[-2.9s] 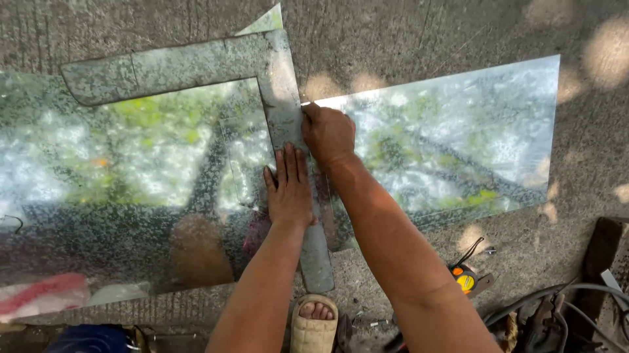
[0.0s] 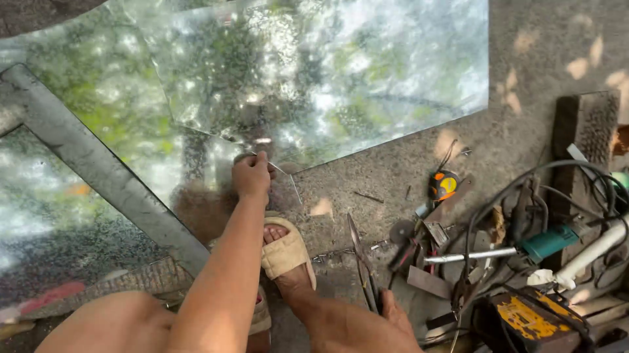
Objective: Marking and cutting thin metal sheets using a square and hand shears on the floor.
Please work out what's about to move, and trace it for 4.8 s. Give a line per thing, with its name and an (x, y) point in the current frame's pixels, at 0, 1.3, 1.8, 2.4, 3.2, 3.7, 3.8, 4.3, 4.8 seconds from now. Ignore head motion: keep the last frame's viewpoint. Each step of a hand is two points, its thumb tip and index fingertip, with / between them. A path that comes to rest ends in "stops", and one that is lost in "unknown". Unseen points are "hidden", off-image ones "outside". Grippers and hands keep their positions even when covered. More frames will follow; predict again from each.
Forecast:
hand shears: (362, 260) (319, 223) (318, 220) (311, 221) (309, 218) (310, 215) (309, 210) (320, 230) (319, 218)
long galvanized metal sheet: (349, 74) (352, 96) (357, 96) (350, 99) (353, 92) (358, 98) (360, 100) (382, 109) (376, 109)
left hand: (258, 155)/(265, 163) (261, 155)/(277, 165) (262, 155)/(278, 165) (259, 157)/(274, 167) (265, 159)/(278, 171) (273, 162)/(285, 175) (273, 163)/(285, 176) (293, 176)/(294, 203) (288, 176)/(300, 201)
right hand: (411, 352)/(416, 316) (317, 261)/(313, 243) (318, 259)/(315, 247) (315, 259)/(313, 247) (318, 258)/(319, 248) (316, 250)/(318, 241) (316, 246)/(316, 239) (322, 265)/(328, 261) (317, 252)/(317, 240)

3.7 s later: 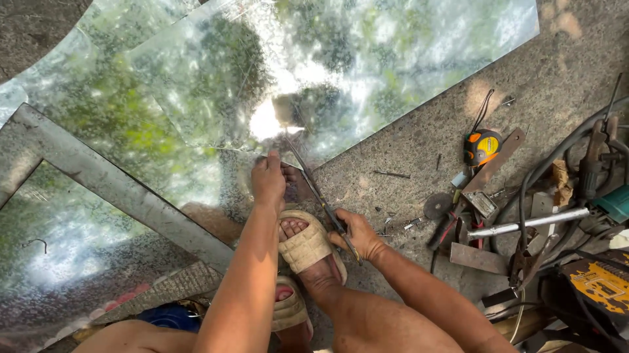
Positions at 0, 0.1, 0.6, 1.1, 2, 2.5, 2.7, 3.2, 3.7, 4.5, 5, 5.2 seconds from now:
hand shears: (319, 201) (318, 195) (327, 217) (325, 204) (329, 202) (323, 200) (316, 183) (311, 177) (307, 164) (296, 146) (283, 145) (279, 139)
long galvanized metal sheet: (354, 64) (357, 65) (390, 70) (382, 73) (385, 74) (381, 80) (381, 84) (378, 81) (388, 76) (394, 81) (392, 83) (410, 73)
left hand: (269, 153)/(285, 164) (270, 154)/(286, 165) (294, 164)/(300, 191) (289, 164)/(306, 188) (295, 169)/(308, 192) (296, 168)/(294, 143) (297, 174)/(297, 152) (289, 184)/(294, 151) (294, 193)/(302, 156) (302, 207)/(302, 166) (295, 210)/(295, 172) (294, 210)/(295, 171)
right hand: (329, 236)/(331, 226) (329, 232)/(329, 225) (336, 251)/(342, 246) (328, 240)/(329, 226) (329, 223)/(333, 216) (324, 226)/(329, 216) (314, 216)/(319, 206) (317, 212)/(322, 206) (313, 196)/(323, 192) (315, 177)/(313, 163) (308, 172)/(306, 166) (302, 164)/(301, 155)

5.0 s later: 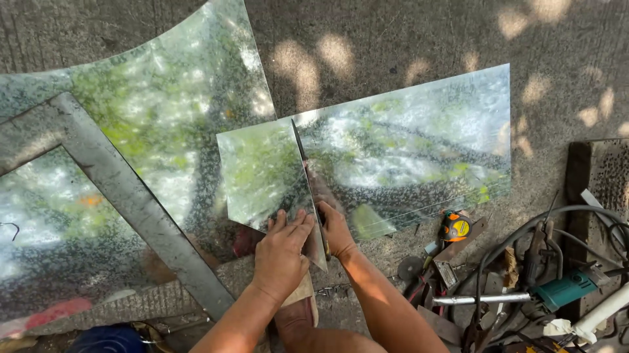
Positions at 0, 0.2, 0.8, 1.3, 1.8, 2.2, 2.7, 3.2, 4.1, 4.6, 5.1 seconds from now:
hand shears: (312, 191) (314, 187) (229, 189) (229, 189) (229, 189) (229, 189) (229, 189) (229, 189) (404, 236) (404, 314) (414, 310)
long galvanized metal sheet: (398, 157) (414, 154) (414, 154) (414, 154) (414, 154) (414, 154) (414, 154) (414, 154) (432, 155) (419, 162) (418, 165)
angled sheet metal offcut: hidden (266, 173) (243, 216) (263, 224) (259, 238) (243, 243) (24, 345) (47, 347) stops
left hand: (299, 252)/(309, 216) (299, 252)/(311, 215) (170, 223)/(177, 199) (192, 201)/(184, 183) (156, 228)/(214, 229) (151, 236)/(192, 253) outside outside (343, 251)/(342, 248) (351, 239)/(349, 242) (359, 240)/(349, 244)
right hand: (312, 217)/(311, 210) (311, 209)/(310, 200) (341, 166)/(315, 165) (307, 196)/(305, 186) (308, 195)/(305, 186) (284, 210)/(284, 213) (310, 269)/(317, 275) (319, 318)/(325, 331) (389, 283)/(377, 270) outside (388, 345)/(390, 340)

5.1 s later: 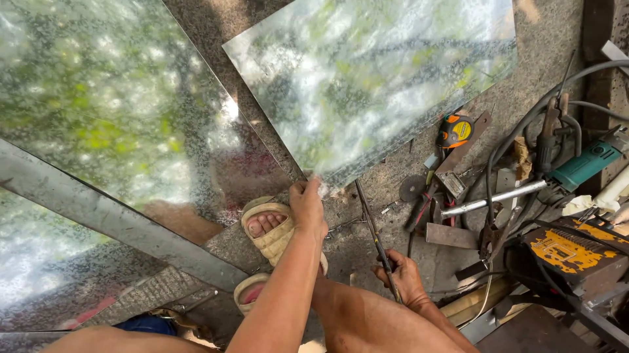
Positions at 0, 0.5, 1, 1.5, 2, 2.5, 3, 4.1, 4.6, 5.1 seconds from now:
hand shears: (375, 238) (349, 244) (274, 242) (254, 221) (252, 220) (254, 221) (252, 218) (259, 207) stops
long galvanized metal sheet: (369, 78) (320, 66) (271, 39) (282, 44) (287, 42) (282, 42) (282, 37) (274, 34) (271, 36) (276, 39)
left hand: (319, 181)/(311, 187) (201, 126)/(207, 152) (211, 168)/(205, 164) (203, 159)/(214, 164) (203, 161)/(214, 167) (205, 162)/(215, 168) (209, 163)/(218, 165) (209, 158)/(215, 158) (205, 158)/(213, 160) (204, 160)/(212, 166)
right hand: (376, 271)/(378, 266) (364, 278)/(367, 269) (313, 267)/(308, 241) (292, 247)/(293, 230) (294, 247)/(294, 232) (296, 247)/(295, 232) (294, 247)/(294, 232) (300, 240)/(296, 230) stops

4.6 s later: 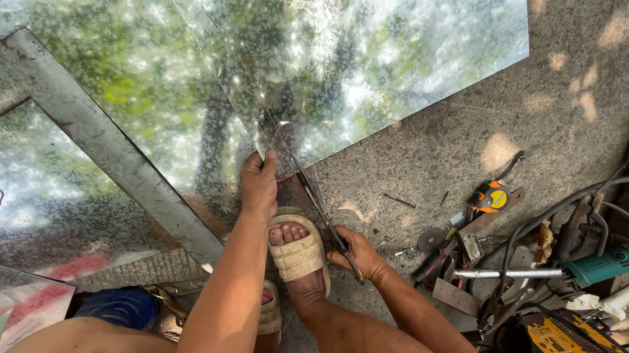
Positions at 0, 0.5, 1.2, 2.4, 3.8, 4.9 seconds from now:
hand shears: (321, 214) (320, 212) (351, 255) (336, 221) stops
long galvanized metal sheet: (359, 59) (364, 63) (342, 55) (213, 89) (215, 85) (204, 83)
left hand: (268, 150)/(273, 154) (268, 152)/(273, 159) (213, 91)/(214, 134) (304, 167)/(311, 172) (307, 167)/(313, 173) (303, 167)/(309, 177)
right hand: (327, 254)/(327, 242) (326, 252)/(326, 243) (359, 291)/(356, 264) (331, 259)/(330, 241) (336, 258)/(336, 242) (333, 259)/(335, 243)

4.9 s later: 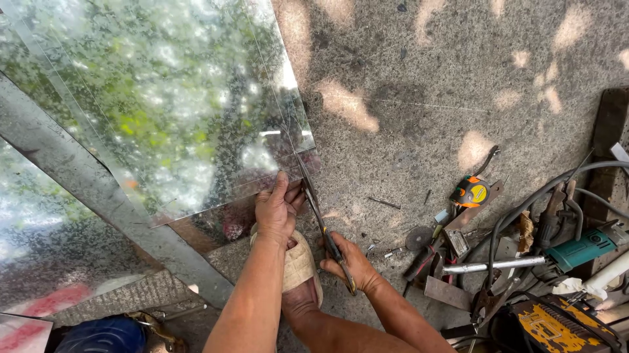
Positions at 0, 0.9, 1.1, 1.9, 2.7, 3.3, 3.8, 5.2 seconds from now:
hand shears: (320, 222) (339, 240) (344, 244) (350, 237) (363, 236) (319, 238) (303, 220) (300, 213)
long galvanized metal sheet: (172, 98) (172, 79) (184, 80) (189, 77) (213, 84) (255, 75) (261, 78) (251, 76)
left hand: (282, 175)/(289, 184) (324, 193)/(313, 196) (312, 168)/(326, 149) (317, 164)/(322, 169) (186, 194)/(191, 202) (236, 171)/(242, 169) (237, 175)/(250, 175) (236, 174)/(246, 183)
right hand: (320, 264)/(321, 248) (340, 286)/(341, 270) (340, 282)/(343, 274) (345, 273)/(347, 269) (359, 266)/(364, 257) (331, 276)/(327, 255) (310, 259)/(310, 240) (315, 250)/(314, 240)

